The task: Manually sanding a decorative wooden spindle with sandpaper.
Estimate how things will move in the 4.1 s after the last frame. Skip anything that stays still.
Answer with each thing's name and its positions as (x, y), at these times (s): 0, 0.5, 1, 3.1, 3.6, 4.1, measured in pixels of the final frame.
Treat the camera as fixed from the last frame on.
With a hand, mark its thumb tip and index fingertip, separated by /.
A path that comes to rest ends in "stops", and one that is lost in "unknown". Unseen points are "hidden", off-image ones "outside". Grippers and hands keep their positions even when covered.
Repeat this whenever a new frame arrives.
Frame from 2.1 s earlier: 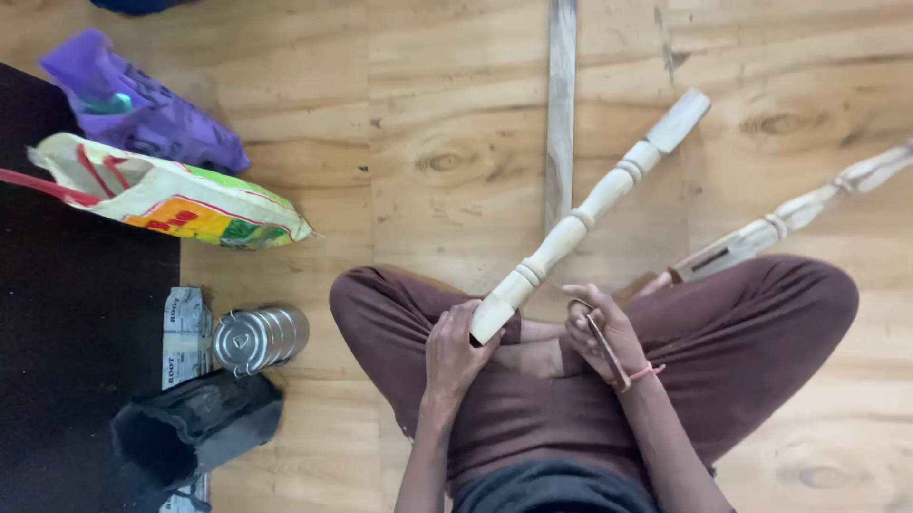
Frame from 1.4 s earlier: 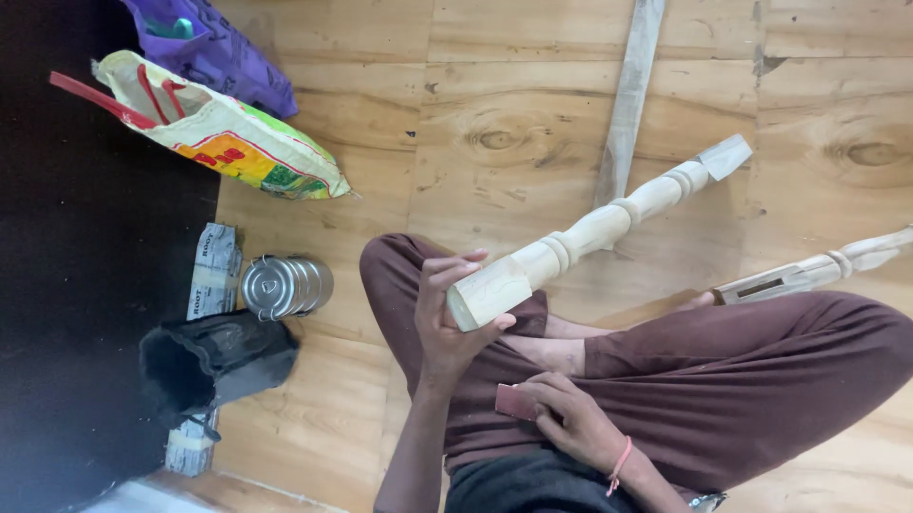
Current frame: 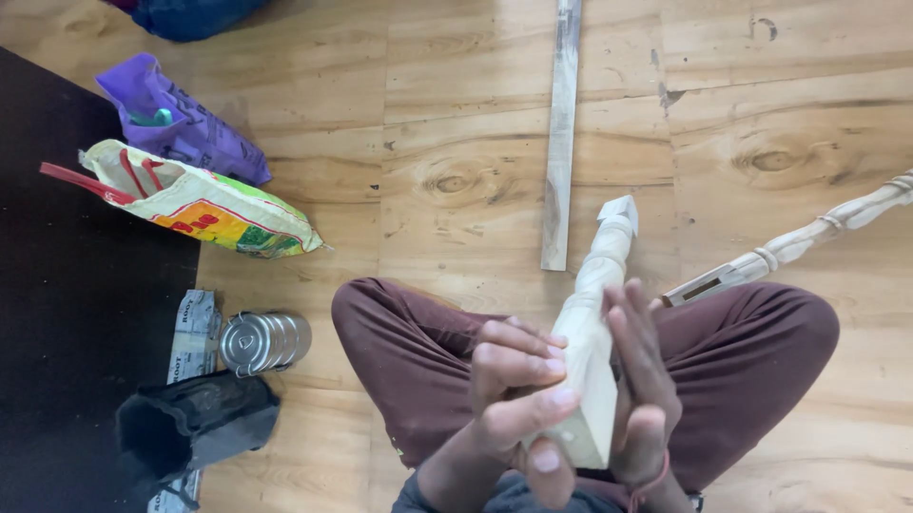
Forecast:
pale turned wooden spindle: (599, 289) (583, 293) (592, 289) (586, 284) (576, 287) (566, 291)
left hand: (562, 457)/(567, 399) (610, 432)/(580, 432) (597, 447)/(580, 420) (578, 450)/(577, 404) unknown

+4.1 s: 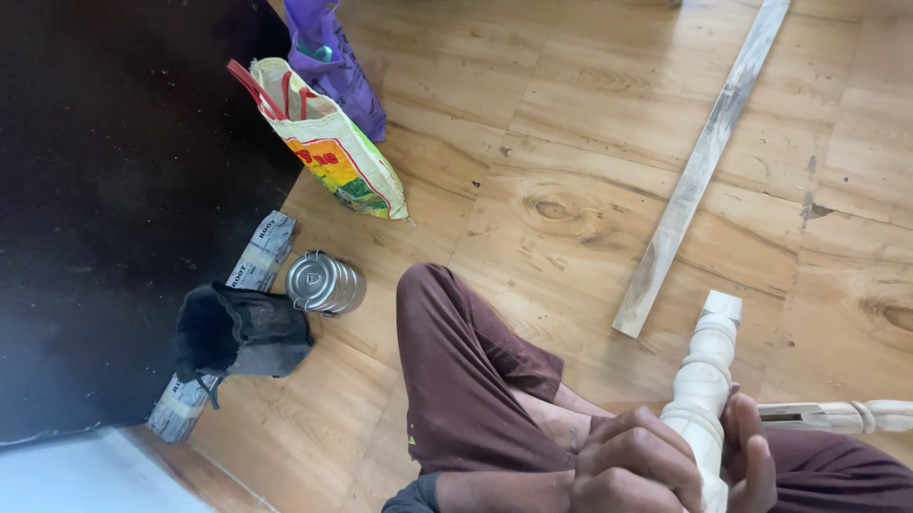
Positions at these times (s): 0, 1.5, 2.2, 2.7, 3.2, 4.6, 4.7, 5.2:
pale turned wooden spindle: (702, 382) (576, 305) (610, 299) (610, 290) (644, 299) (667, 325) (670, 325) (668, 341)
folded reddish-brown sandpaper: hidden (616, 294) (664, 284) (678, 267) hidden (670, 360) (701, 342) (669, 382)
left hand: (703, 501)/(667, 493) (395, 311)/(429, 289) (461, 331)/(451, 294) (484, 324)/(461, 306) (498, 354)/(488, 296) (489, 364)/(525, 286) (487, 356)/(532, 300) (471, 337)/(556, 341)
right hand: (683, 487)/(746, 465) (624, 312)/(636, 280) (649, 322)/(664, 280) (653, 317)/(661, 268) (667, 323)/(670, 280) (679, 357)/(692, 309) (688, 357)/(704, 311) (675, 371)/(694, 325)

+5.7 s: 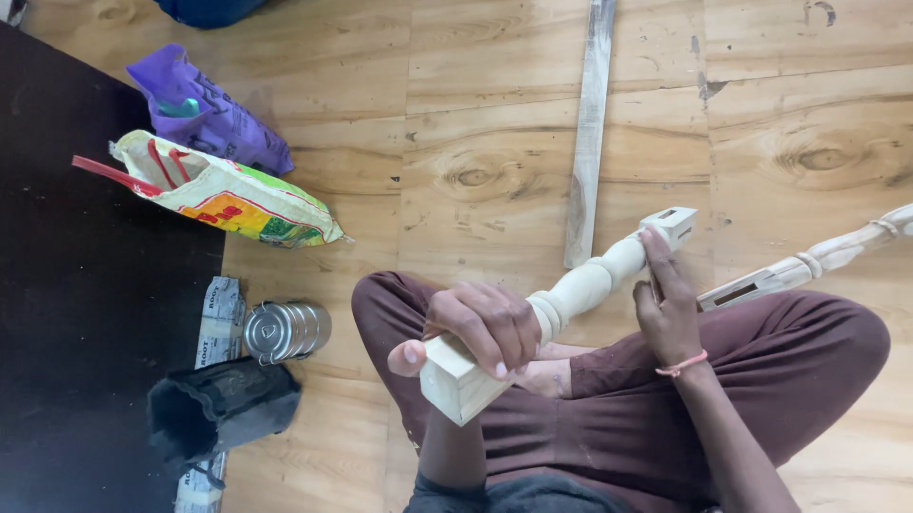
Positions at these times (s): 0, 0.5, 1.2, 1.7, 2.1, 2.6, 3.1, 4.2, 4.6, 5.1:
pale turned wooden spindle: (582, 289) (583, 280) (571, 290) (557, 260) (565, 222) (574, 205) (564, 209) (513, 246) stops
folded reddish-brown sandpaper: (653, 278) (653, 280) (628, 309) (626, 272) (625, 242) (623, 205) (614, 198) (604, 219) (558, 214) (571, 223)
left hand: (407, 355)/(492, 371) (419, 341)/(476, 378) (399, 330)/(453, 342) (416, 360)/(401, 277) (489, 285)/(380, 285) (529, 303)/(392, 290) (491, 310)/(406, 278) (403, 322)/(365, 288) (553, 238)/(538, 221) (572, 245)/(556, 233)
right hand: (636, 293)/(633, 243) (639, 293)/(631, 239) (636, 290)/(637, 245) (629, 250)/(622, 205) (630, 231)/(630, 183) (614, 215)/(611, 168) (607, 205)/(599, 162) (611, 231)/(598, 183) (597, 227)/(580, 196) (610, 236)/(595, 199)

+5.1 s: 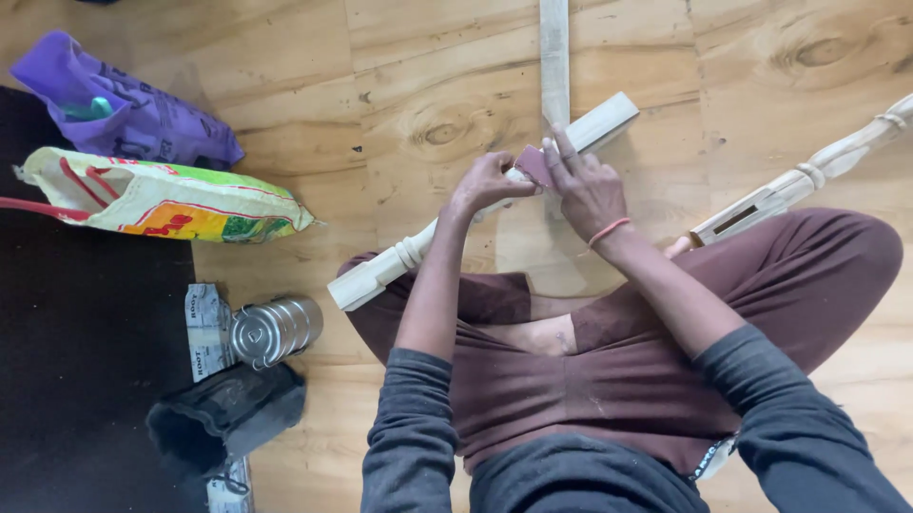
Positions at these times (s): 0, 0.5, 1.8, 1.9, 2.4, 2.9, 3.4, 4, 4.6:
pale turned wooden spindle: (482, 201) (475, 202) (483, 196) (485, 197) (490, 201) (503, 205) (478, 203) (474, 206) (476, 190)
folded reddish-brown sandpaper: (534, 165) (545, 153) (535, 148) (536, 149) (545, 153) (531, 175) (523, 163) (535, 155) (526, 149)
left hand: (538, 189)/(521, 178) (522, 197)/(517, 185) (526, 191)/(508, 165) (524, 196)/(510, 170) (535, 206)/(517, 208) (542, 208)/(523, 208) (527, 201)/(516, 200) (518, 202)/(498, 178) (506, 199)/(484, 176)
right hand: (576, 174)/(556, 135) (557, 186)/(535, 148) (542, 180)/(537, 142) (544, 181)/(538, 145) (552, 190)/(540, 153) (544, 203)/(531, 168) (536, 202)/(527, 164) (540, 193)/(532, 155) (535, 195)/(526, 146)

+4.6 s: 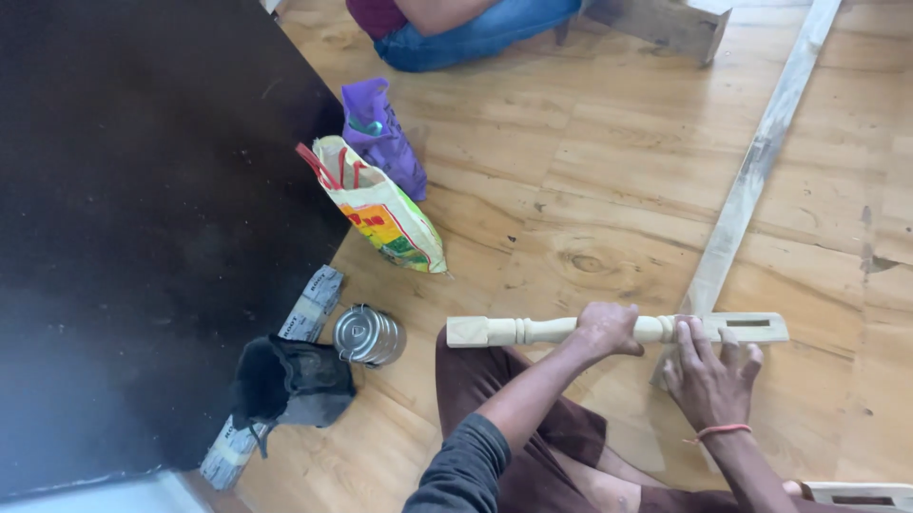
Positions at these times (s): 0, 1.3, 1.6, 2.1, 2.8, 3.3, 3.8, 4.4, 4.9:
pale turned wooden spindle: (615, 329) (615, 338) (616, 327) (612, 339) (589, 333) (611, 350) (615, 341) (622, 344) (605, 357)
folded reddish-brown sandpaper: (685, 322) (670, 307) (669, 293) hidden hidden hidden hidden hidden hidden
left hand: (639, 353)/(628, 322) (646, 361)/(625, 354) (647, 348)/(632, 317) (645, 358)/(633, 332) (635, 363)/(623, 354) (637, 363)/(644, 343) (637, 372)/(628, 360) (641, 378)/(637, 359) (638, 386)/(631, 378)
right hand: (672, 365)/(687, 320) (659, 364)/(671, 307) (657, 337)/(669, 289) (663, 350)/(672, 302) (661, 352)/(664, 310) (664, 372)/(671, 337) (668, 369)/(676, 334) (667, 368)/(670, 335) (659, 365)/(670, 347)

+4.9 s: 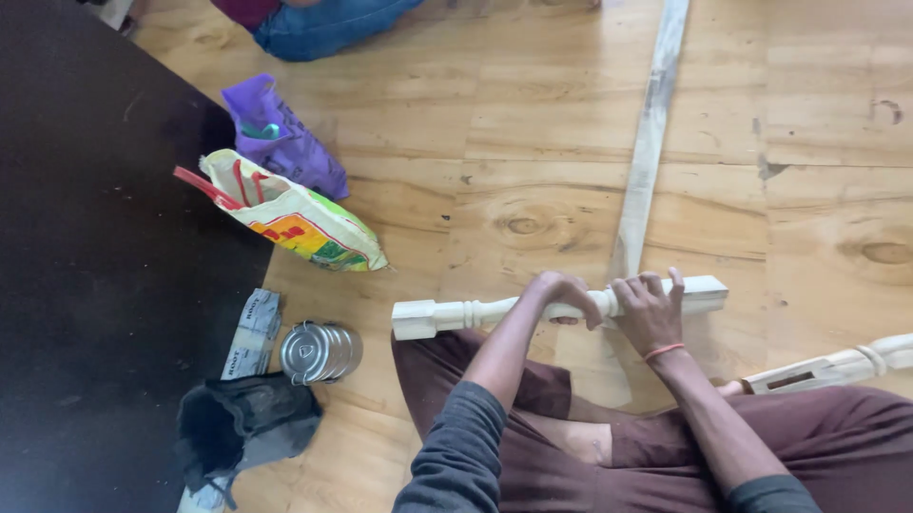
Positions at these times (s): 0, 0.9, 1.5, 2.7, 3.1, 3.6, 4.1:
pale turned wooden spindle: (559, 306) (568, 299) (577, 278) (575, 284) (563, 281) (556, 280) (570, 278)
folded reddish-brown sandpaper: hidden hidden hidden (640, 249) (640, 245) (645, 246) (653, 269)
left hand: (592, 328)/(585, 321) (602, 317)/(592, 301) (607, 284)/(609, 267) (619, 296)/(609, 280) (618, 295)/(603, 288) (617, 293)/(605, 283) (615, 293)/(596, 286)
right hand: (608, 304)/(615, 286) (614, 295)/(615, 276) (620, 291)/(621, 262) (637, 289)/(640, 252) (645, 298)/(642, 250) (648, 306)/(650, 255) (653, 279)/(658, 260)

